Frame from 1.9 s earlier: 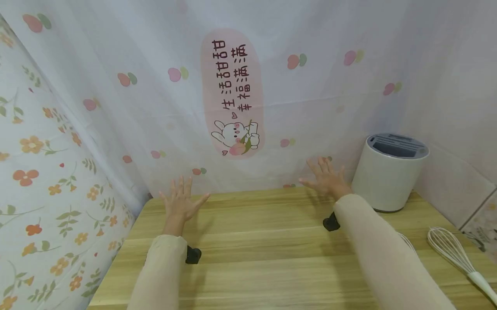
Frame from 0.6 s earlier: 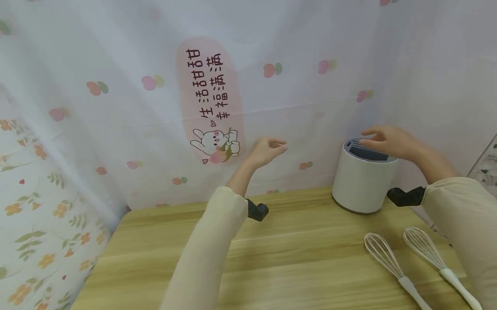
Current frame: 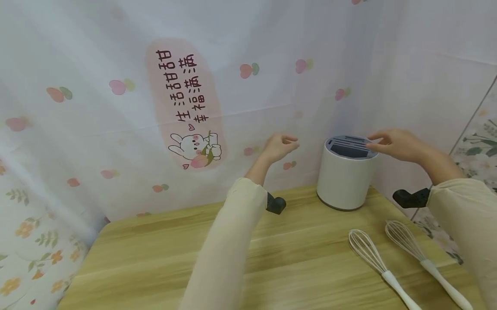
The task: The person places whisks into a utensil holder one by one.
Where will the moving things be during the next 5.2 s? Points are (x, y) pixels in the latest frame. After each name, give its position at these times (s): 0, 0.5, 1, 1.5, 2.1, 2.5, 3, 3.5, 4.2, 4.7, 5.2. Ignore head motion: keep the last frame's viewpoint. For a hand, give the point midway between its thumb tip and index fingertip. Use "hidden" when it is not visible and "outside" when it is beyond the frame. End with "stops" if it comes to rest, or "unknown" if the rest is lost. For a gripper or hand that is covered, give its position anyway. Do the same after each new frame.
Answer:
white cylindrical utensil holder with gray top: (346, 173) (346, 173) (346, 173) (339, 166) (337, 168) (333, 171) (322, 179) (307, 186) (276, 194) (255, 202) (243, 209)
left hand: (301, 142) (320, 139) (335, 143) (330, 143) (328, 147) (323, 150) (311, 156) (294, 162) (262, 170) (240, 180) (227, 191)
right hand: (371, 142) (377, 146) (372, 147) (368, 148) (367, 150) (363, 153) (351, 157) (335, 164) (302, 168) (281, 175) (270, 182)

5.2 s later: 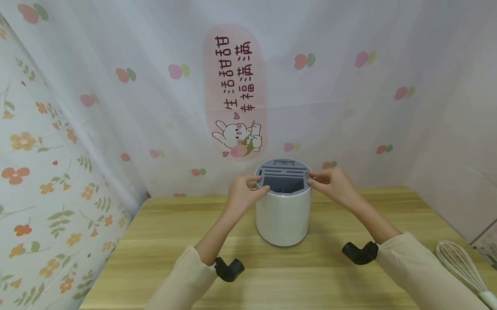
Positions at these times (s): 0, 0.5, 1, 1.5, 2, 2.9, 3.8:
white cylindrical utensil holder with gray top: (283, 202) (280, 214) (278, 228) (278, 240) (278, 253) (278, 258) (278, 258)
left hand: (268, 183) (264, 197) (262, 212) (260, 227) (259, 240) (259, 246) (258, 247)
right hand: (312, 179) (310, 191) (310, 203) (311, 214) (311, 225) (320, 226) (384, 228)

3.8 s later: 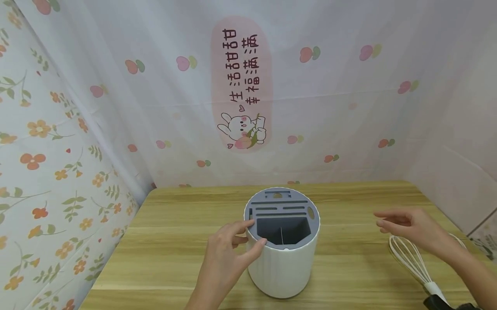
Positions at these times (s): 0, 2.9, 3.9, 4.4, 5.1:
white whisk: (422, 276) (389, 249) (346, 231) (320, 216) (265, 201)
right hand: (383, 219) (414, 279) (369, 254) (342, 239) (291, 220)

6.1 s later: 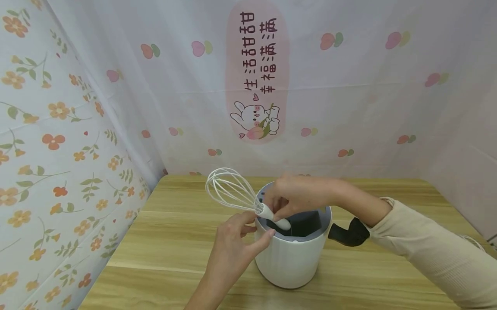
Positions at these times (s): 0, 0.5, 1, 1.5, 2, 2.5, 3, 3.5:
white whisk: (254, 206) (260, 216) (269, 215) (274, 218) (283, 220) stops
right hand: (278, 223) (281, 229) (279, 228) (290, 226) (300, 221) (321, 211) (371, 198) (424, 199)

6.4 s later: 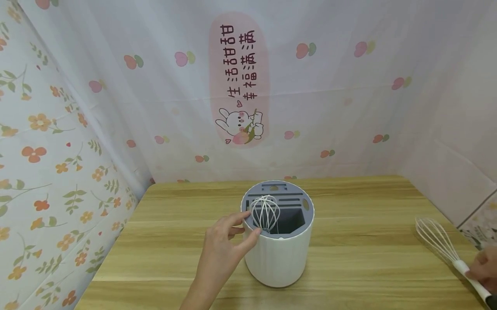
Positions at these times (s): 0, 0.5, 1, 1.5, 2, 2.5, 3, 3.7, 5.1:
white whisk: hidden hidden hidden (385, 217) (363, 215) (343, 207) (316, 196) (277, 186) (282, 194)

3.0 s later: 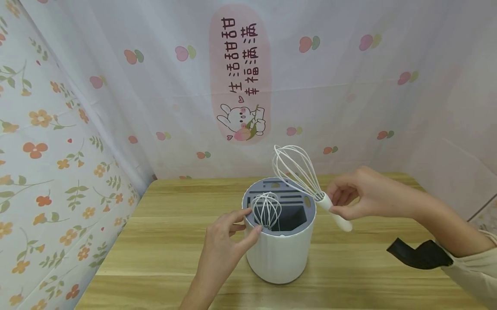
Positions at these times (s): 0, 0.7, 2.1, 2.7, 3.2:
white whisk: (318, 195) (278, 183) (284, 191) (286, 199) (290, 206)
right hand: (334, 211) (297, 198) (295, 205) (293, 210) (296, 208)

